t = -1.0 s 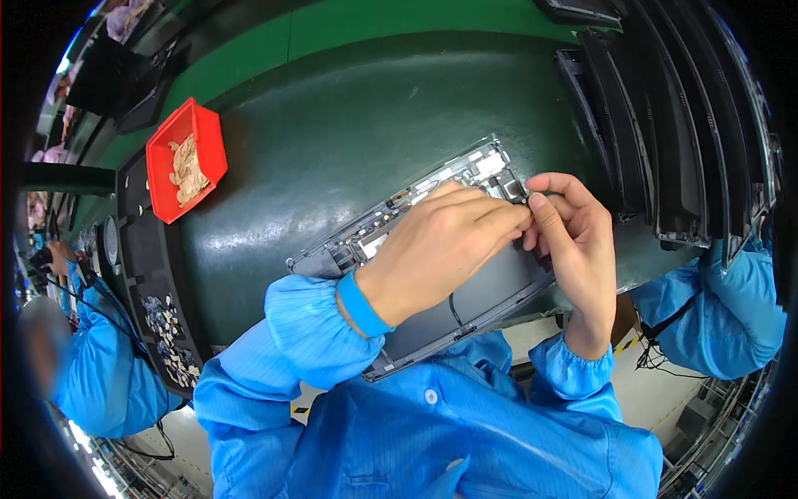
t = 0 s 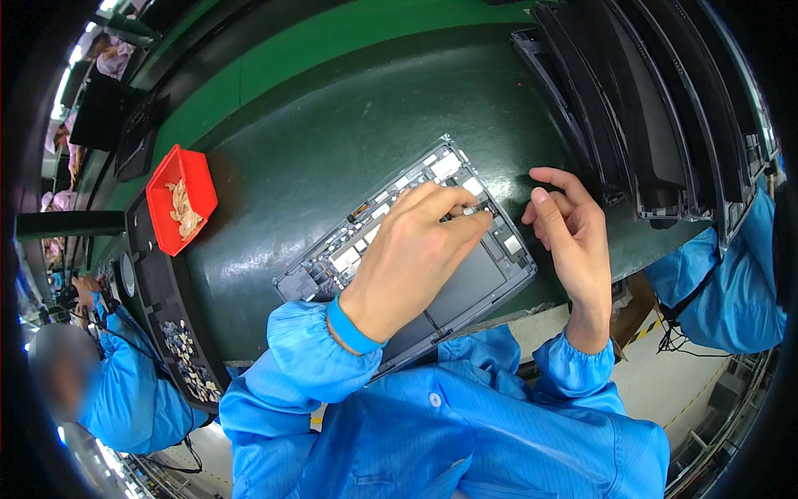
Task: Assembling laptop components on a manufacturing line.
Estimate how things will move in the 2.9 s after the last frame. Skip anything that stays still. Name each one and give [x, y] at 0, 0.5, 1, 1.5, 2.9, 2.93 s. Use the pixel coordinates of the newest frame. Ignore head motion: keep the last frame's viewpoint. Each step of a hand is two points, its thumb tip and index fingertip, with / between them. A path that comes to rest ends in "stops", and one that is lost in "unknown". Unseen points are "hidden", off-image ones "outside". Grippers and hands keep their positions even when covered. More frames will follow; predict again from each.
open gray laptop chassis: [409, 259] [410, 262] [409, 259] [410, 263] outside outside
left hand: [478, 237]/[484, 219] [480, 233]/[488, 214] [484, 239]/[494, 219] [487, 232]/[492, 217] [367, 309]/[337, 262] [371, 309]/[341, 259]
right hand: [533, 193]/[529, 176] [503, 223]/[500, 213] [508, 214]/[503, 211] [509, 211]/[503, 212] outside outside

